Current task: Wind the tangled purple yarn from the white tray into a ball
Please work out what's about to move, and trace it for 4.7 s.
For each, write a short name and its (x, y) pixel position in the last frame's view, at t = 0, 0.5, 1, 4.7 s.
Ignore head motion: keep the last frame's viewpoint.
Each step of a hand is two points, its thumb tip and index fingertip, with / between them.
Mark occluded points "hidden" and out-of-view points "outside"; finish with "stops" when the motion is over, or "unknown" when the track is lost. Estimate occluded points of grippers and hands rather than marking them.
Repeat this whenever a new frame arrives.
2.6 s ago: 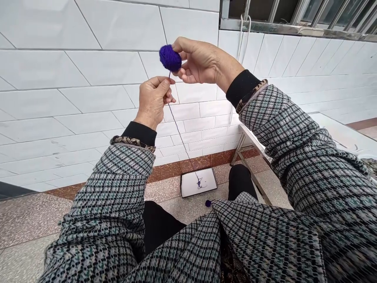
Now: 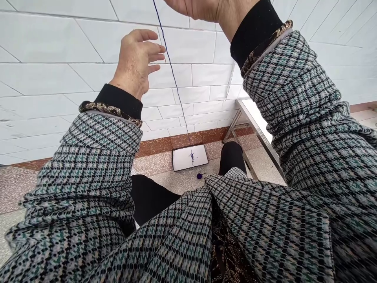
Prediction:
large purple yarn ball: hidden hidden outside (179, 60)
left hand: (166, 56)/(158, 37) (171, 50)/(157, 39) (169, 42)/(161, 39) (182, 58)/(172, 72)

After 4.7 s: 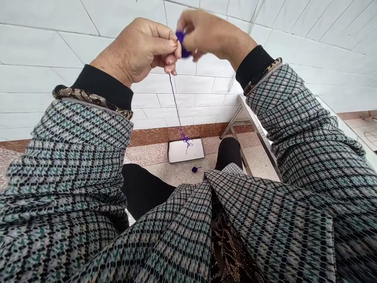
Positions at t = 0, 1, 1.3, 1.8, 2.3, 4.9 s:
large purple yarn ball: (183, 44) (192, 65) (179, 11) outside hidden hidden
left hand: (188, 42)/(174, 57) (182, 59)/(177, 66) (175, 59)/(182, 73) (188, 127)/(195, 121) (195, 141)/(197, 135) unknown
right hand: (173, 41)/(176, 34) (183, 41)/(176, 39) (180, 6)/(174, 5) outside outside unknown

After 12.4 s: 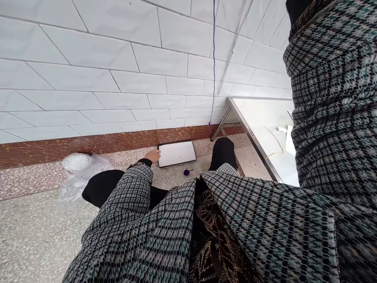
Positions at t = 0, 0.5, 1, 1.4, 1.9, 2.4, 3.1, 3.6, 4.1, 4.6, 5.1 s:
large purple yarn ball: hidden hidden hidden outside outside outside (179, 41) (178, 63) (195, 87) (172, 118) (180, 114)

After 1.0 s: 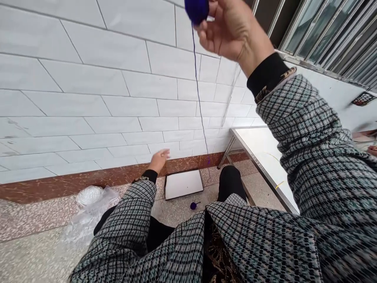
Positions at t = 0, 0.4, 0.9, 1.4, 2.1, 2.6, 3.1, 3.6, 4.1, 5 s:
large purple yarn ball: (197, 9) (185, 38) (186, 55) (187, 62) (189, 100) (188, 111) (201, 125) (182, 151) (188, 147) (222, 124)
left hand: (168, 143)/(169, 143) (173, 53)/(175, 56) (180, 85)/(186, 87) (179, 98)/(176, 100) (187, 119)/(185, 121) (181, 141)/(179, 149) (178, 157)/(178, 158) (176, 157)/(176, 160) (173, 158)/(171, 163) (139, 158)/(137, 158)
right hand: (193, 25)/(187, 58) (180, 17)/(190, 31) (185, 55)/(184, 53) (190, 60)/(189, 62) (188, 103)/(189, 97) (185, 109)/(188, 111) (197, 120)/(199, 122) (174, 155)/(174, 157) (179, 140)/(182, 142) (207, 113)/(206, 119)

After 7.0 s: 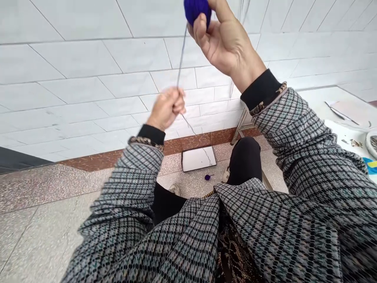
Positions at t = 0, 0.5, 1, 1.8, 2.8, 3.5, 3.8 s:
large purple yarn ball: hidden hidden (204, 74) (193, 127) (188, 134) (187, 123) (190, 126)
left hand: (181, 88)/(181, 98) (186, 147)/(185, 147) (182, 111)/(186, 110) (185, 122)/(183, 127) (178, 134)/(178, 139) (187, 140)/(185, 144) (190, 140)/(189, 146)

